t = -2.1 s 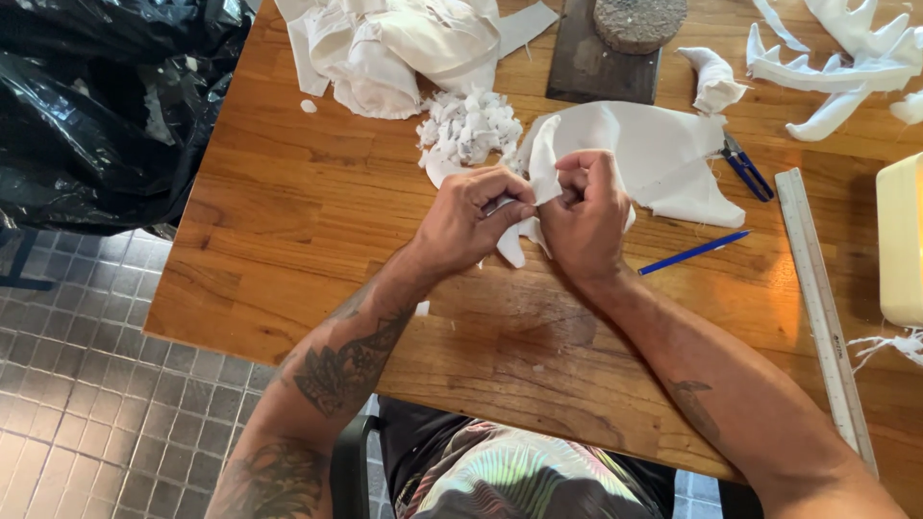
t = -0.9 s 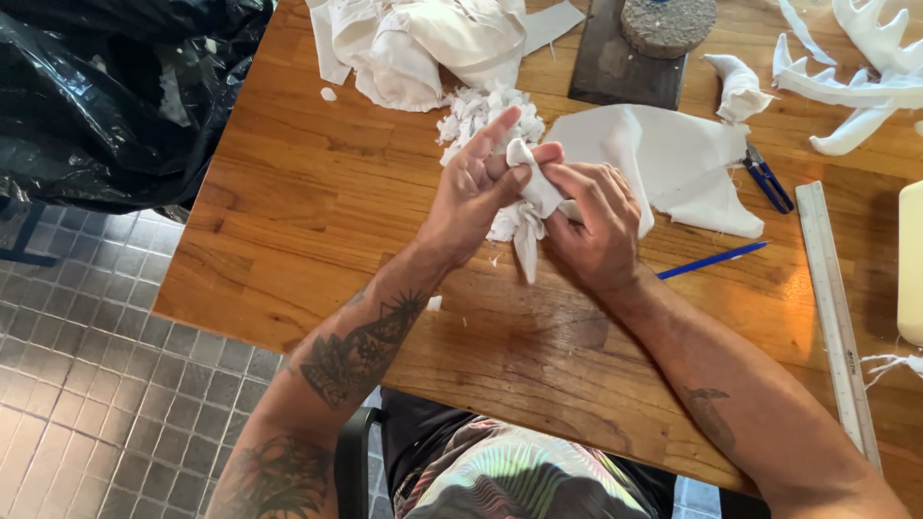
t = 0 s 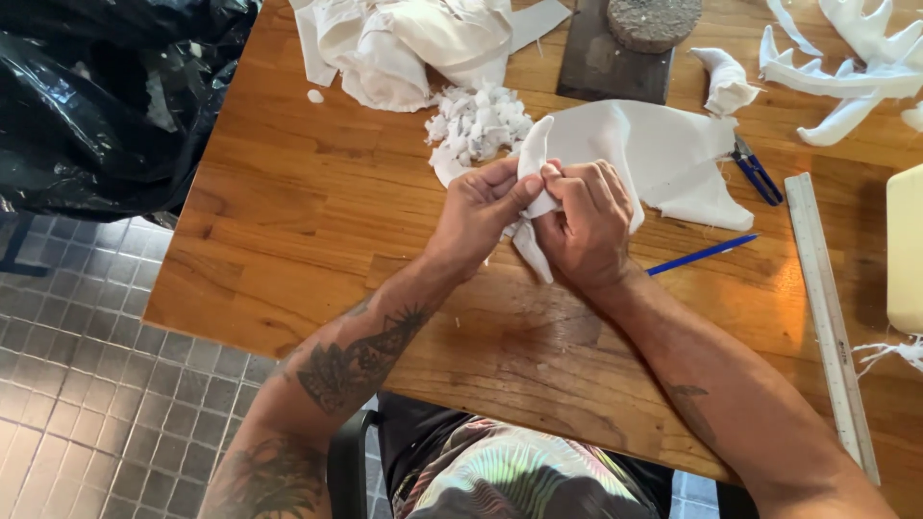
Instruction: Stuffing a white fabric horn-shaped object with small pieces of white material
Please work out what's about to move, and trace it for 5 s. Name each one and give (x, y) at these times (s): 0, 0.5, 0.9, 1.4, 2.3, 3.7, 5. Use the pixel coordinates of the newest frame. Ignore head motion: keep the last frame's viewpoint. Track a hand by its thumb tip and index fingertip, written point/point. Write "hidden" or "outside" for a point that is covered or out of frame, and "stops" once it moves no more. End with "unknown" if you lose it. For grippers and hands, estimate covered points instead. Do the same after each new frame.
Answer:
white fabric horn-shaped piece: (534, 180) (530, 184) (530, 184) (533, 182) (539, 182) (549, 190) (517, 204)
left hand: (547, 178)/(550, 155) (540, 175)/(544, 173) (522, 168)/(527, 180) (538, 182)/(540, 166) (541, 194)/(551, 148) (546, 219)/(533, 227) (513, 160)/(526, 146)
right hand: (544, 174)/(545, 180) (538, 176)/(544, 178) (527, 185)/(540, 172) (539, 175)/(541, 177) (536, 184)/(544, 151) (561, 180)/(569, 175) (539, 199)/(527, 199)

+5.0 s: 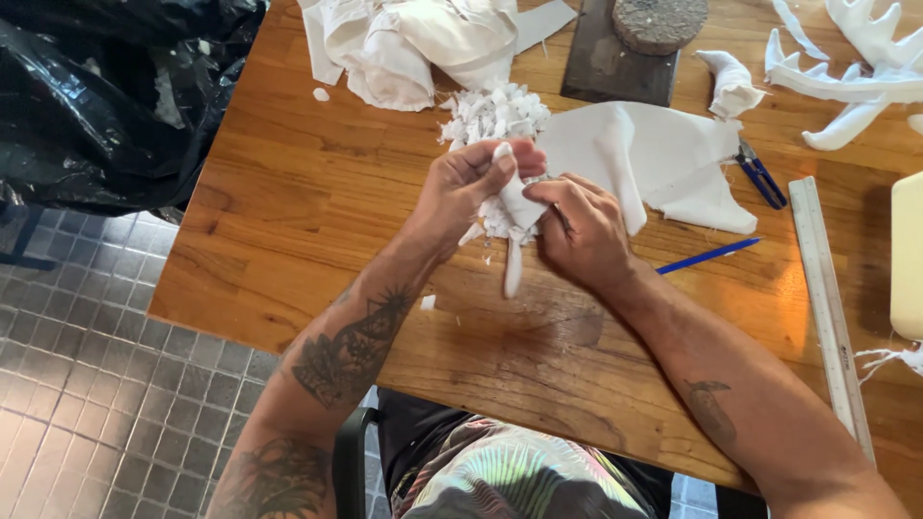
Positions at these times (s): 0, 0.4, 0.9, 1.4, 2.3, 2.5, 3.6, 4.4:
white fabric horn-shaped piece: (518, 199) (516, 204) (546, 179) (543, 186) (561, 187) (559, 192) (526, 190) (492, 170)
left hand: (515, 155)/(528, 142) (505, 147)/(511, 154) (549, 191)/(538, 155) (536, 193)/(534, 194) (552, 207)/(548, 210) (551, 200)/(553, 189) (519, 159)/(524, 152) (461, 116)/(500, 118)
right hand: (540, 194)/(528, 195) (541, 196)/(520, 198) (551, 175)/(545, 147) (548, 180)/(542, 159) (561, 179)/(578, 176) (563, 173)/(573, 181) (546, 181)/(542, 182) (535, 181)/(541, 180)

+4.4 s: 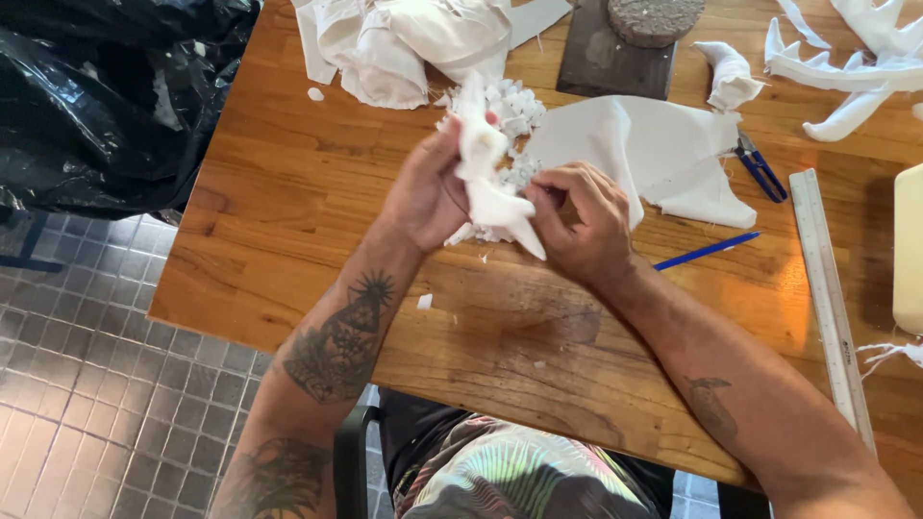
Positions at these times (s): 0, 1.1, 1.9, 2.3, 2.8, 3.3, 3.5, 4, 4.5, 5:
white fabric horn-shaped piece: (485, 170) (460, 158) (519, 170) (519, 169) (537, 162) (541, 155) (537, 166) (545, 159) (520, 153) (534, 165)
bunch of white stuffing scraps: hidden (521, 227) (561, 204) (549, 190) (544, 197) (545, 172) (544, 175) (544, 192) (523, 171) (531, 197)
left hand: (452, 117)/(492, 117) (431, 111)/(470, 103) (491, 144)/(476, 162) (501, 148)/(492, 161) (539, 210)/(514, 165) (534, 189)/(530, 174) (527, 184)/(524, 176) (533, 192)/(527, 191) (519, 174)/(514, 176) (537, 199)/(529, 192)
right hand: (527, 181)/(534, 179) (531, 247)/(519, 235) (553, 202)/(536, 188) (543, 192)/(546, 175) (546, 193)/(541, 178) (550, 181)/(556, 137) (550, 182)/(560, 158) (560, 178)/(578, 164) (526, 183)/(535, 157) (541, 188)/(542, 173)

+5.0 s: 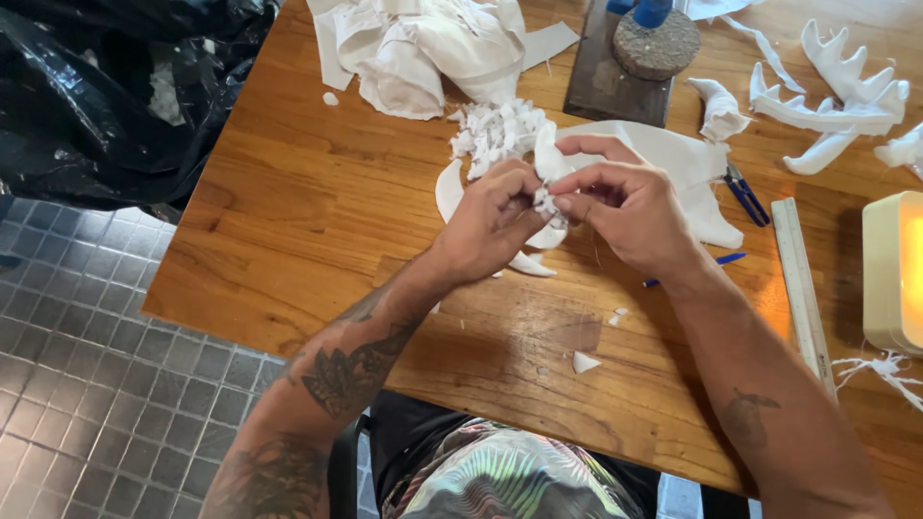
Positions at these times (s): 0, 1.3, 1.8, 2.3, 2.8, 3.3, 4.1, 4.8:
white fabric horn-shaped piece: (548, 176) (547, 183) (547, 186) (541, 191) (550, 188) (543, 197) (532, 213) (523, 212)
left hand: (549, 209)/(542, 201) (539, 179)/(534, 172) (536, 204)/(527, 197) (536, 193)/(528, 179) (546, 217)/(552, 196) (549, 207)/(548, 195) (544, 217)/(544, 202) (536, 229)/(529, 212)
right hand: (554, 198)/(556, 185) (564, 183)/(564, 183) (549, 201)/(552, 207) (561, 179)/(569, 185) (568, 190)/(566, 203) (564, 182)/(564, 186) (550, 198)/(561, 207) (543, 221)/(551, 206)

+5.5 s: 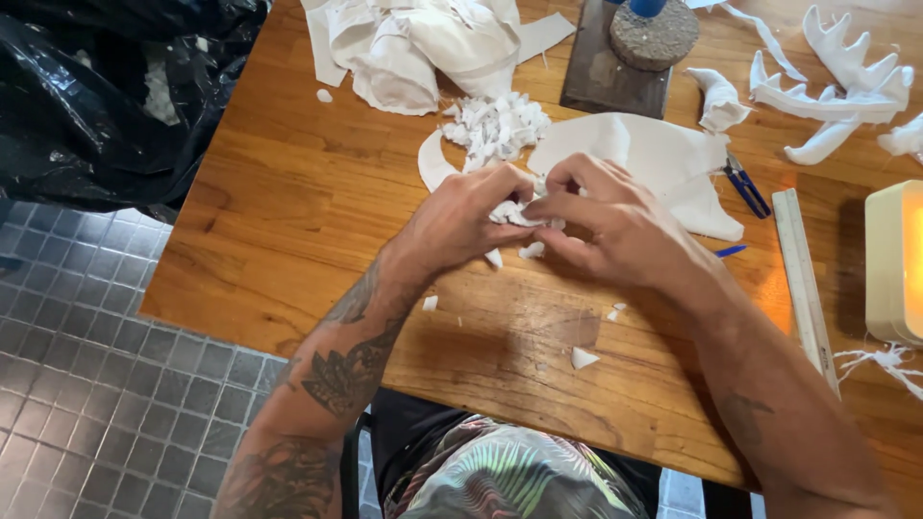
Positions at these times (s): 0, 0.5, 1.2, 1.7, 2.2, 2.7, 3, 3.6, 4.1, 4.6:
white fabric horn-shaped piece: (516, 213) (532, 206) (499, 185) (484, 190) (492, 226) (503, 241) (488, 248) (508, 258) (504, 230) (490, 226)
left hand: (538, 235)/(531, 199) (543, 225)/(544, 208) (512, 205)/(506, 163) (465, 176)/(443, 171) (494, 269)/(475, 270) (519, 283)/(504, 246) (504, 283)/(500, 263) (525, 284)/(512, 274) (528, 292)/(528, 239) (521, 294)/(509, 229)
right hand: (534, 229)/(533, 213) (548, 222)/(562, 213) (544, 219)/(541, 201) (533, 217)/(526, 191) (499, 260)/(500, 246) (481, 299)/(484, 287) (473, 307)/(467, 266) (480, 341)/(492, 278) (498, 326)/(486, 271) (499, 312)/(480, 292)

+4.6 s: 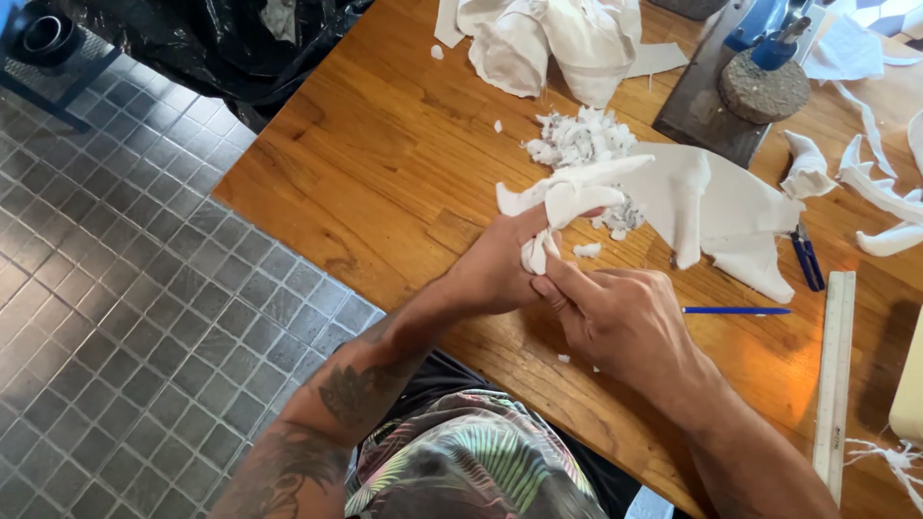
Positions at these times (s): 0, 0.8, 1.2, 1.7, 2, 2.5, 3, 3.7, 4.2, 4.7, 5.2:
white fabric horn-shaped piece: (565, 202) (586, 202) (588, 284) (553, 256) (493, 186) (503, 197) (510, 211) (520, 230) (501, 202) (506, 213) (511, 215)
small white fabric scrap: (587, 249) (587, 249) (587, 249) (587, 249) (587, 249) (587, 249) (587, 249) (587, 249) (587, 245) (528, 251) hidden
left hand: (574, 273)/(580, 211) (585, 303)/(570, 211) (559, 323)/(558, 292) (536, 318)/(530, 317) (532, 256)/(524, 251) (531, 268)/(527, 234) (531, 278)/(525, 258) (524, 303)/(520, 287) (533, 265)/(532, 219) (546, 276)/(521, 240) (534, 293)/(533, 248)
right hand: (548, 283)/(536, 261) (600, 238)/(609, 218) (639, 260)/(649, 197) (559, 217)/(555, 239) (572, 165)/(541, 102) (527, 234)/(536, 238) (535, 271)/(518, 254) (532, 289)/(513, 288) (591, 252)/(591, 225) (530, 270)/(525, 262) (528, 275)/(501, 255)

